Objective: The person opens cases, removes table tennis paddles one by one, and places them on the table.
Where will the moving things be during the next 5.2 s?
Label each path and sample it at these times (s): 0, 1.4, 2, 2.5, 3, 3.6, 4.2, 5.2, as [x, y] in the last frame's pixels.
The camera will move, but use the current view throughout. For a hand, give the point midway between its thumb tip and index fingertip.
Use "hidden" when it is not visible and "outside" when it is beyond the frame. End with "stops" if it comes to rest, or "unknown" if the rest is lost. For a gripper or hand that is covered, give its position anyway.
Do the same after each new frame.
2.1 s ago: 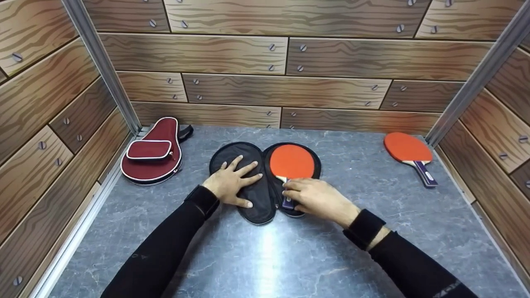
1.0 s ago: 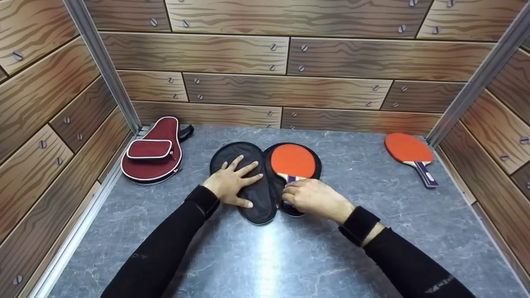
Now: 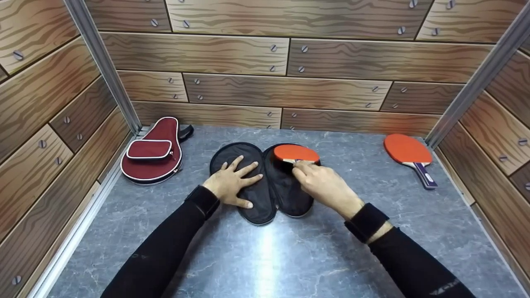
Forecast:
red table tennis paddle: [296, 155] [323, 139] [342, 140] [354, 143] [363, 144] [365, 146] stops
right hand: [306, 176] [342, 153] [361, 152] [372, 158] [370, 164] [376, 169] [380, 178] [327, 183]

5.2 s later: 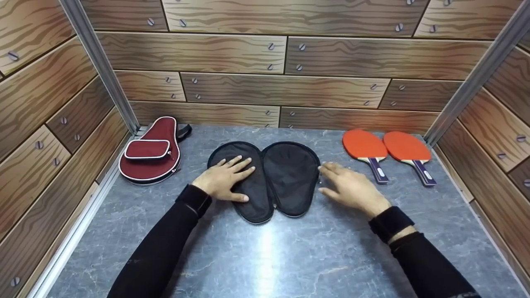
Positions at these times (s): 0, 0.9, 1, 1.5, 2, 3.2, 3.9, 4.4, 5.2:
black paddle case: [267, 179] [266, 179] [266, 179] [266, 179] [267, 179] [272, 181] [274, 183] [273, 189] [280, 183]
left hand: [259, 187] [232, 156] [231, 156] [232, 153] [235, 145] [263, 152] [274, 161] [279, 168] [279, 170]
right hand: [326, 182] [307, 204] stops

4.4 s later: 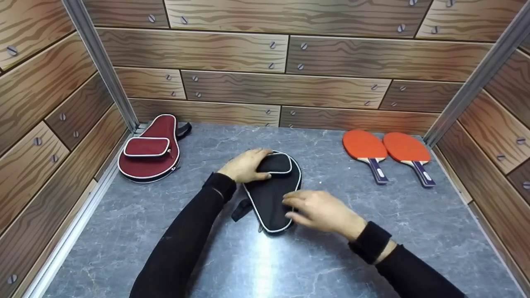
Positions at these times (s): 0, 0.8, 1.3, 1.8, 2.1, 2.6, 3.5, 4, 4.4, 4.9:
black paddle case: [272, 188] [279, 183] [293, 170] [308, 157] [313, 153] stops
maroon paddle case: [151, 151] [151, 151] [151, 151] [151, 151] [151, 151] [151, 151] [153, 149] [154, 150] [155, 150] [168, 153]
left hand: [279, 167] [279, 169] [282, 176] [282, 184] [275, 179] [250, 166] [183, 150] [165, 153] [170, 153] [184, 155]
right hand: [292, 211] [284, 216] [295, 202] [310, 188] [316, 183] [323, 183] stops

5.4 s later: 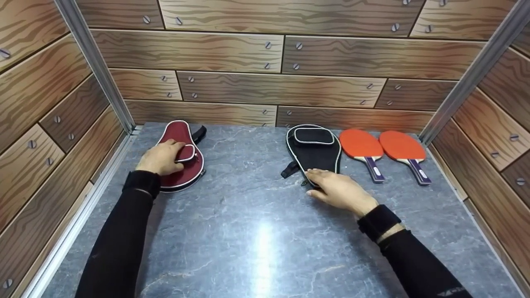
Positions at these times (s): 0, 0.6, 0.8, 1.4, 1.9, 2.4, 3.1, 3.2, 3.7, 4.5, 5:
maroon paddle case: [178, 157] [195, 164] [201, 167] [218, 174] [230, 180] [237, 182] [239, 180] [238, 179] [239, 174] stops
left hand: [194, 159] [211, 165] [217, 167] [233, 173] [245, 175] [251, 176] [252, 174] [253, 173] [255, 168] stops
right hand: [313, 185] [301, 189] [297, 189] [282, 190] [275, 191] [279, 193] [285, 193] [284, 193] [282, 198] [270, 207] [283, 198]

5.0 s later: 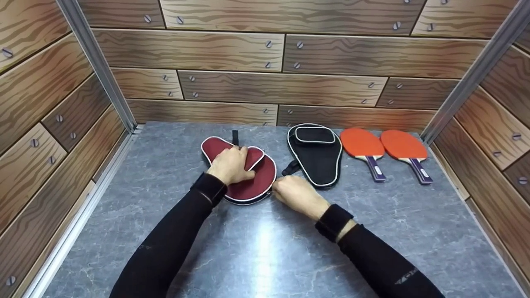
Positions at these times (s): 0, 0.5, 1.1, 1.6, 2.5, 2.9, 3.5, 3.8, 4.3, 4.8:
maroon paddle case: [243, 171] [240, 177] [241, 172] [241, 172] [241, 170] [241, 169] [241, 168] [241, 168] [242, 172] [242, 182]
right hand: [284, 197] [292, 192] [297, 181] [295, 176] [293, 183] [289, 188] [277, 199] [276, 197] [285, 189] [294, 180]

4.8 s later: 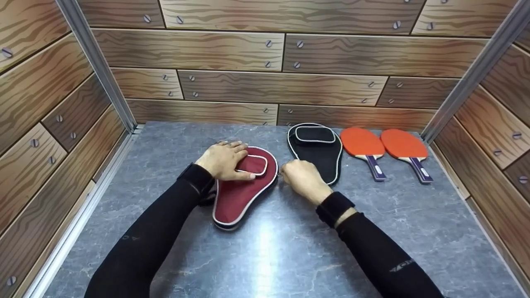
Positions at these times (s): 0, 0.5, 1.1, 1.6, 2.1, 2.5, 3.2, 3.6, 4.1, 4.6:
maroon paddle case: [243, 182] [251, 190] [254, 189] [254, 188] [252, 185] [249, 182] [244, 174] [240, 169] [236, 166] [236, 165]
left hand: [259, 167] [258, 170] [268, 177] [274, 187] [273, 182] [271, 178] [266, 169] [261, 164] [256, 159] [256, 160]
right hand: [294, 179] [296, 173] [293, 170] [292, 171] [289, 174] [289, 176] [284, 180] [284, 183] [286, 188] [284, 198]

